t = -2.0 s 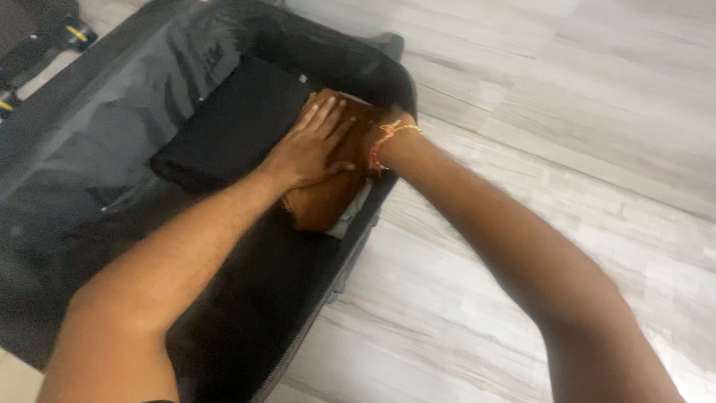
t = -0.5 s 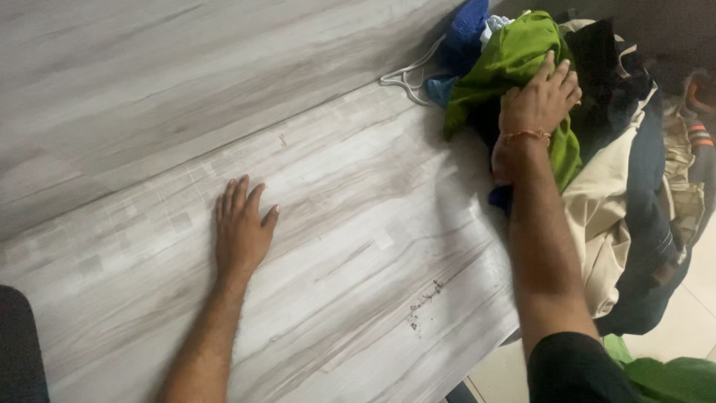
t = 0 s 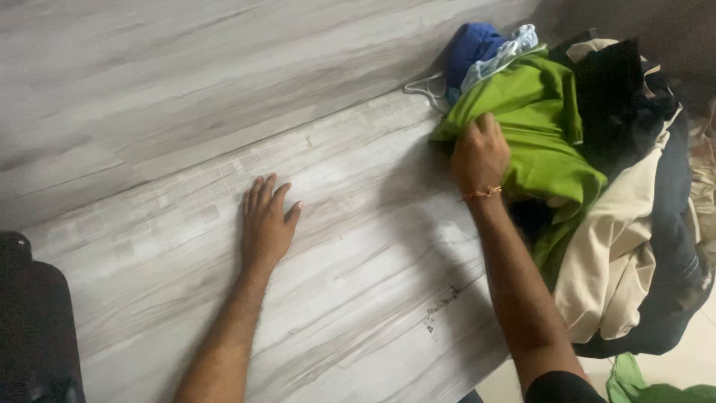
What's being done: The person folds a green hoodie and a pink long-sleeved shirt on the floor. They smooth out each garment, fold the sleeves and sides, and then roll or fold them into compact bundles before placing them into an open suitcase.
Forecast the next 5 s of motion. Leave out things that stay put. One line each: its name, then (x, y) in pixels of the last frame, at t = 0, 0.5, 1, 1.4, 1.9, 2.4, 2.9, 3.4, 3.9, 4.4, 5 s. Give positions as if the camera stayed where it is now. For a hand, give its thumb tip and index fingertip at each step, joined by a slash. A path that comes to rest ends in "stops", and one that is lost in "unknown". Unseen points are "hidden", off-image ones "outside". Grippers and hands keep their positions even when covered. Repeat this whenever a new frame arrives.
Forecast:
green garment with white trim: (526, 134) (400, 259) (351, 293) (337, 292) (329, 294) (279, 261) (281, 231) (255, 229) (247, 219) (241, 220) (267, 240)
left hand: (300, 203)/(286, 183) (275, 216)/(290, 203) (156, 263)/(149, 257) (135, 276)/(129, 266) (274, 276)/(262, 247) (164, 236)/(122, 214) (229, 250)/(192, 217) (182, 270)/(141, 239) (254, 267)/(224, 227) (241, 266)/(207, 229) (297, 293)/(264, 247)
right hand: (474, 124)/(471, 126) (256, 283)/(232, 274) (318, 235)/(334, 208) (201, 196)/(186, 173) (267, 221)/(261, 207) (332, 235)/(325, 193) (336, 169)/(323, 137) (323, 233)/(321, 193) (339, 217)/(344, 176) (376, 204)/(380, 197) (356, 206)/(362, 165)

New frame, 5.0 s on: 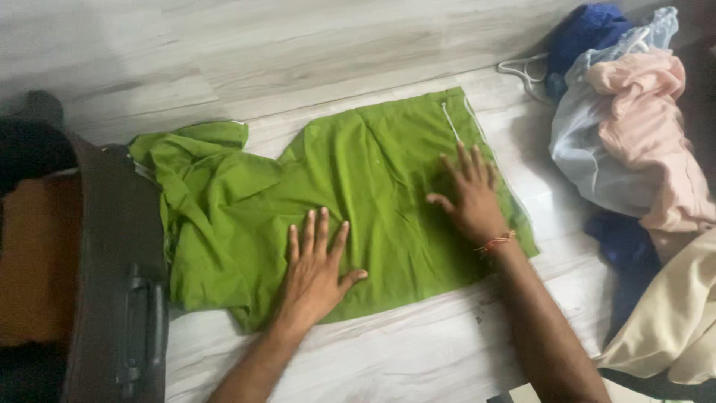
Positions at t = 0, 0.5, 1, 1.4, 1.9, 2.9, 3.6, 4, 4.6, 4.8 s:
green garment with white trim: (341, 213) (368, 201) (378, 199) (381, 203) (376, 212) (369, 209) (373, 205) (372, 184) (373, 174) (371, 180)
left hand: (364, 269)/(339, 219) (340, 257)/(307, 212) (317, 255)/(282, 213) (336, 267)/(300, 228) (312, 249)/(283, 210) (238, 203)/(206, 183) (222, 207)/(216, 199) (265, 172)/(236, 138) (239, 181)/(220, 162) (243, 244)/(207, 216)
right hand: (433, 195)/(447, 154) (462, 181)/(477, 151) (419, 212)/(426, 167) (400, 221)/(398, 180) (347, 167)/(358, 158) (240, 161)/(229, 162) (304, 161)/(287, 154) (297, 163)/(294, 122) (296, 155)/(295, 114) (272, 229)/(258, 185)

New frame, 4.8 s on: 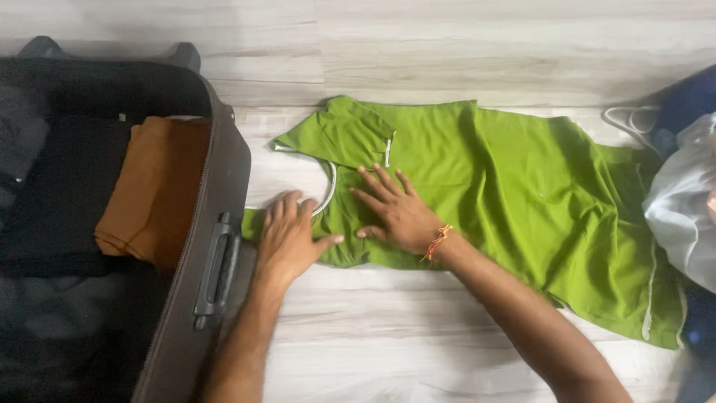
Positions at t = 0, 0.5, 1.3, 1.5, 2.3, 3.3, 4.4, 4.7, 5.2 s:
green garment with white trim: (475, 204) (486, 204) (488, 203) (488, 207) (477, 210) (465, 224) (456, 228) (460, 229) (474, 215)
left hand: (338, 234)/(312, 200) (313, 222)/(318, 215) (301, 254)/(315, 224) (320, 242)/(316, 240) (317, 219)/(305, 200) (385, 263)/(375, 213) (296, 299)/(303, 251) (284, 284)/(303, 264) (299, 202)/(295, 185)
right hand: (364, 227)/(361, 182) (385, 218)/(381, 184) (369, 284)/(350, 264) (391, 205)/(388, 190) (411, 211)/(415, 193) (498, 260)/(512, 219) (671, 339)/(664, 308) (700, 307)/(691, 299) (711, 233)/(692, 222)

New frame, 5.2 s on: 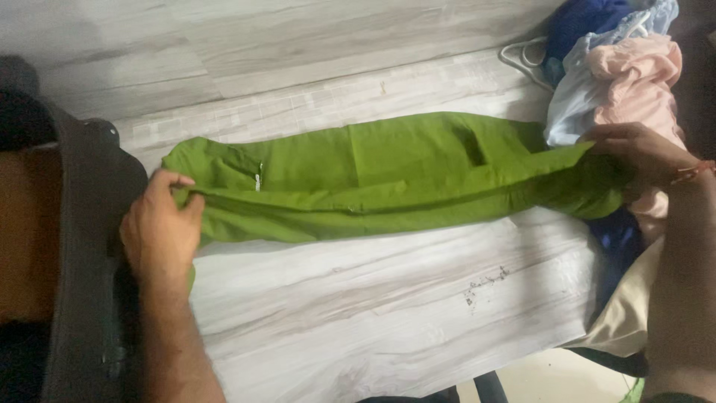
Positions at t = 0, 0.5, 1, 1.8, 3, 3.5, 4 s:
green garment with white trim: (386, 179) (391, 167) (384, 174) (403, 218) (409, 218) (413, 219) (419, 215)
left hand: (194, 206)/(185, 189) (199, 147)/(181, 113) (304, 200)/(265, 164) (354, 281)/(339, 241) (334, 264)/(327, 247) (265, 212)/(241, 192) (242, 186)/(201, 163)
right hand: (595, 149)/(581, 143) (562, 117)/(568, 116) (454, 189)/(464, 152) (277, 253)/(246, 223) (267, 180)/(273, 179) (271, 162)/(277, 162) (273, 163)/(271, 160)

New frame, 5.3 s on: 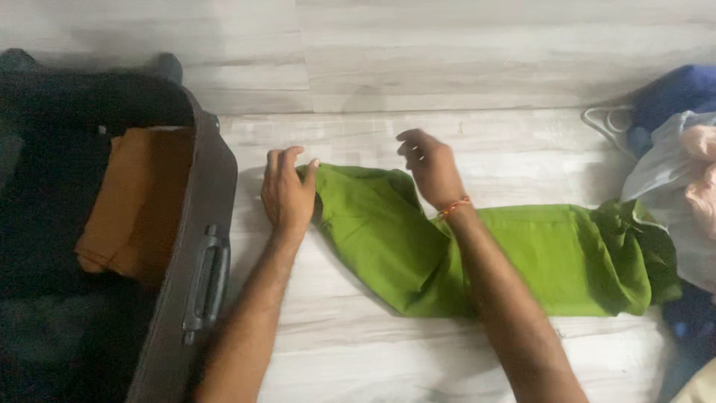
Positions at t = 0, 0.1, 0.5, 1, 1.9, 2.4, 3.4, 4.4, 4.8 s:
green garment with white trim: (487, 255) (492, 257) (479, 252) (462, 232) (453, 229) (436, 220) (441, 219) (413, 217) (409, 213)
left hand: (318, 163)/(305, 154) (327, 168)/(325, 158) (392, 209)/(389, 174) (361, 195)/(352, 159) (440, 248)/(432, 201) (399, 243)/(391, 197) (474, 265)/(465, 211) (522, 197)/(514, 206) (502, 199)/(480, 160)
right hand: (404, 152)/(398, 142) (432, 156)/(424, 147) (490, 202)/(489, 199) (494, 229)/(515, 193) (488, 255)/(501, 217) (592, 232)/(600, 227) (630, 265)/(665, 267) (519, 257)/(538, 208) (529, 270)/(529, 254)

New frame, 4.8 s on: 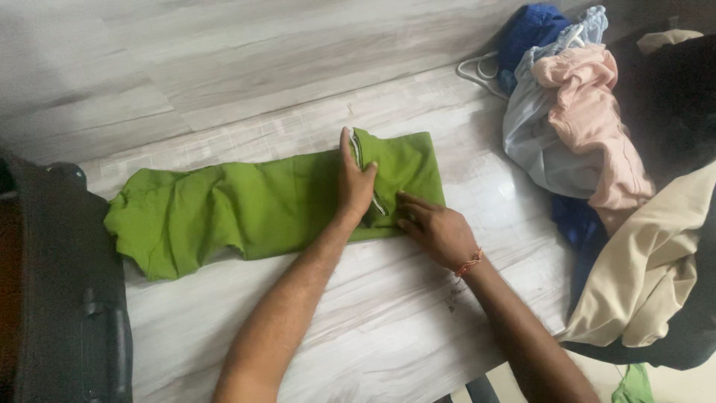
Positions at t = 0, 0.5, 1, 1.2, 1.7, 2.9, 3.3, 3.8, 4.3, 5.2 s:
green garment with white trim: (285, 204) (295, 205) (322, 203) (325, 204) (298, 207) (307, 205) (278, 203) (275, 201) (294, 206) (311, 204)
left hand: (372, 164)/(342, 132) (403, 216)/(383, 172) (440, 230)/(413, 185) (442, 233)/(417, 191) (431, 240)/(416, 204) (375, 220)/(361, 192) (319, 197)/(307, 167) (298, 197)/(280, 166) (325, 272)/(377, 214) (351, 212)/(329, 171)
right hand: (402, 224)/(401, 209) (437, 183)/(456, 171) (470, 170)/(484, 155) (476, 179)/(488, 148) (425, 180)/(426, 139) (394, 171)/(386, 151) (342, 216)/(327, 191) (339, 197)/(342, 161) (351, 223)/(351, 180) (371, 220)/(367, 179)

